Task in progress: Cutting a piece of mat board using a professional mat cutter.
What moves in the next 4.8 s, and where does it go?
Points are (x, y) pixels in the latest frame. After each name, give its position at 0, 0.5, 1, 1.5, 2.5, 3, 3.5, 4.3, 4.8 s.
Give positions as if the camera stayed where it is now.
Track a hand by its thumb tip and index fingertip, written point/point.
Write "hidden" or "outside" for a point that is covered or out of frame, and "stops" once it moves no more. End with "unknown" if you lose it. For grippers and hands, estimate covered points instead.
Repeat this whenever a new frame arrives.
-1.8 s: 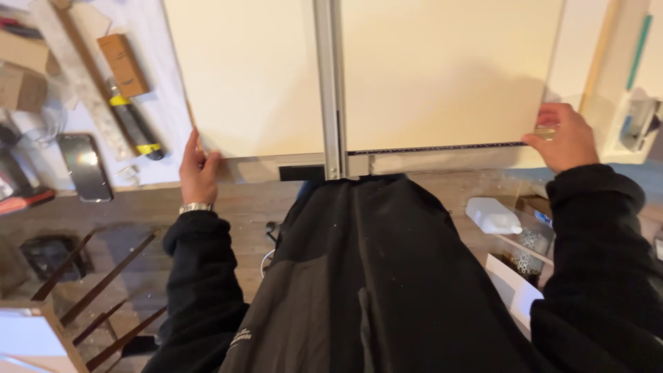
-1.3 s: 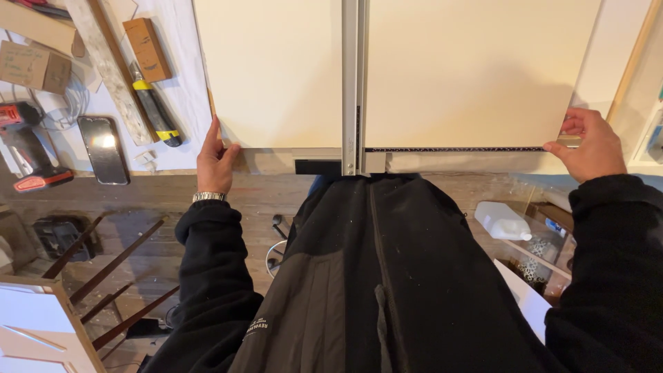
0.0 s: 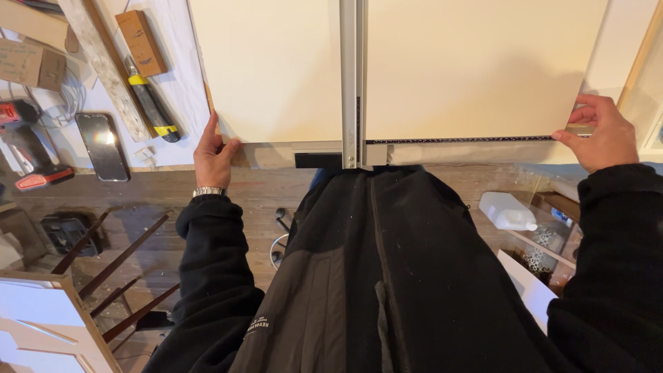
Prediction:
right hand: (554, 136)/(580, 106) (554, 137)/(578, 106) (553, 136)/(578, 108) (553, 138)/(576, 106) (546, 133)/(568, 99) (552, 134)/(575, 101) stops

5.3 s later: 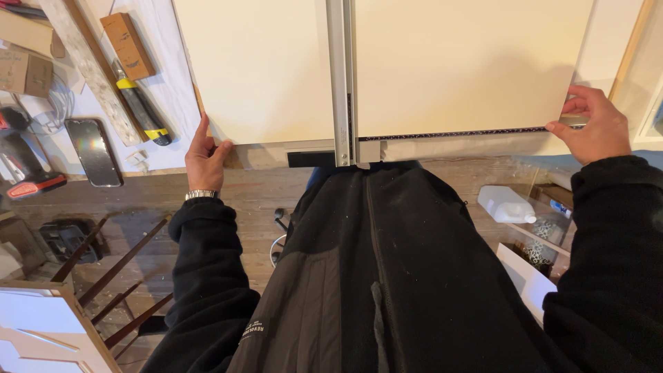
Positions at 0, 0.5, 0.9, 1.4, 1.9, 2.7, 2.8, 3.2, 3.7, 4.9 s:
large cream mat board: (383, 67) (382, 66) (375, 67) (369, 61) (357, 25) stops
grey mat cutter head with black handle: hidden hidden hidden hidden outside outside (191, 28) (314, 77) (332, 80) (335, 88)
left hand: (230, 144)/(203, 114) (229, 144)/(202, 115) (224, 143)/(198, 116) (219, 143)/(195, 119) (171, 143)/(163, 126) outside (160, 48)/outside (289, 94)/(294, 47) (297, 22)/outside (304, 17)/outside
right hand: (549, 127)/(570, 94) (548, 128)/(570, 94) (543, 129)/(564, 92) (539, 125)/(560, 91) (558, 112)/(572, 102) (286, 125)/(295, 95) (251, 113)/(263, 65) (301, 89)/(310, 55) (313, 78)/(326, 51) (317, 86)/(328, 60)

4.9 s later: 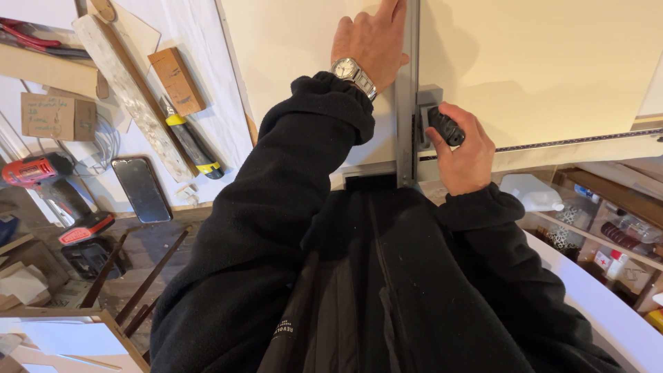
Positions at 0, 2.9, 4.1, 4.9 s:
grey mat cutter head with black handle: (437, 126) (433, 13) (431, 159) (439, 188)
left hand: (406, 60)/outside (394, 48)/outside (406, 51)/(401, 8) (409, 202)/(435, 140)
right hand: (429, 130)/(445, 107) outside/(456, 0) (428, 166)/(442, 145) (433, 199)/(450, 180)

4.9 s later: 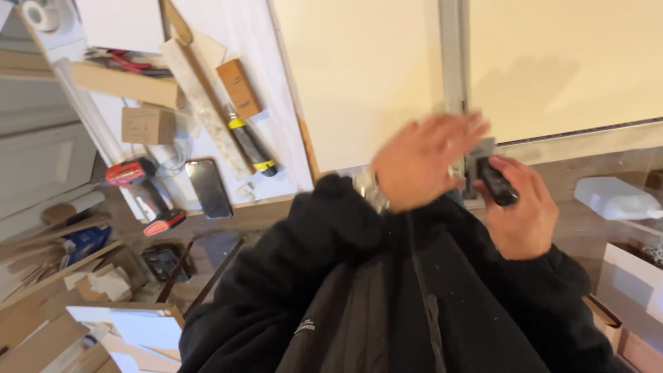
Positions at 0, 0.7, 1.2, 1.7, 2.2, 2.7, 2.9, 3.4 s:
large cream mat board: (487, 70) (487, 70) (487, 70) (487, 70) (487, 70) (487, 70) (487, 70) outside
smaller cream mat board piece: hidden hidden (401, 52) (386, 55) (360, 58) (377, 59) (432, 43) (451, 31)
grey mat cutter head with black handle: (489, 174) (232, 37) (254, 22) stops
aluminium mat cutter guide rail: (456, 83) (456, 83) (456, 83) (505, 46) (506, 47) (513, 20) hidden hidden
left hand: (459, 185)/(485, 120) (241, 52)/(225, 21) (336, 94)/(313, 72) (331, 103)/(331, 100) (286, 111)/(286, 106) (290, 119)/(288, 109) (328, 107)/(328, 95) (348, 104)/(347, 87)
right hand: (484, 183)/(501, 163) (428, 178)/(434, 158) (540, 133)/(554, 120) (466, 123)/(487, 104) (467, 129)/(491, 103) (517, 43)/(498, 53) (575, 9)/(542, 11) outside

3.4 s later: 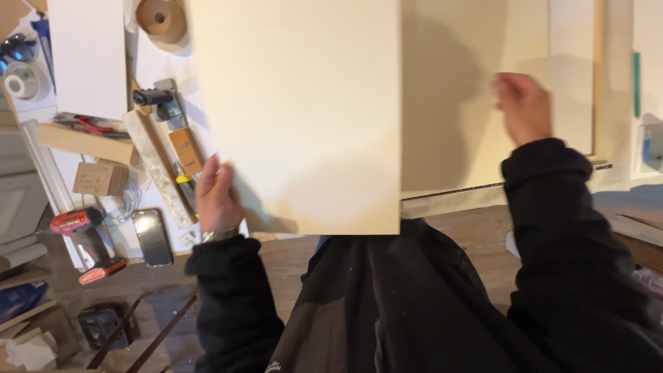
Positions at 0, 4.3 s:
smaller cream mat board piece: (306, 114) outside
left hand: (225, 166)/(227, 152) (304, 79)/(305, 73)

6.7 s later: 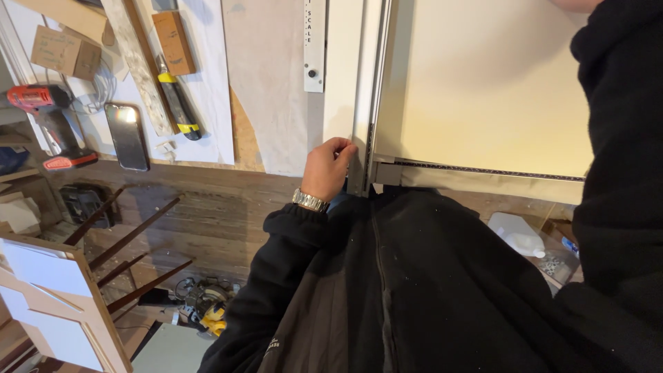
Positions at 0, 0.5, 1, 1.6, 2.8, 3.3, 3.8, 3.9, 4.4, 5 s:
smaller cream mat board piece: hidden hidden (450, 84) (459, 99) (457, 89) (439, 74) (453, 91) (453, 91) (460, 99) (468, 97)
left hand: (353, 145)/(352, 148) (360, 143)/(356, 141) (337, 151)/(335, 149) (310, 139)/(302, 127) (312, 88)/(309, 76) (317, 68)/(312, 49) (314, 115)/(298, 94) (321, 138)/(300, 114) (348, 165)/(314, 118) (339, 163)/(317, 117)

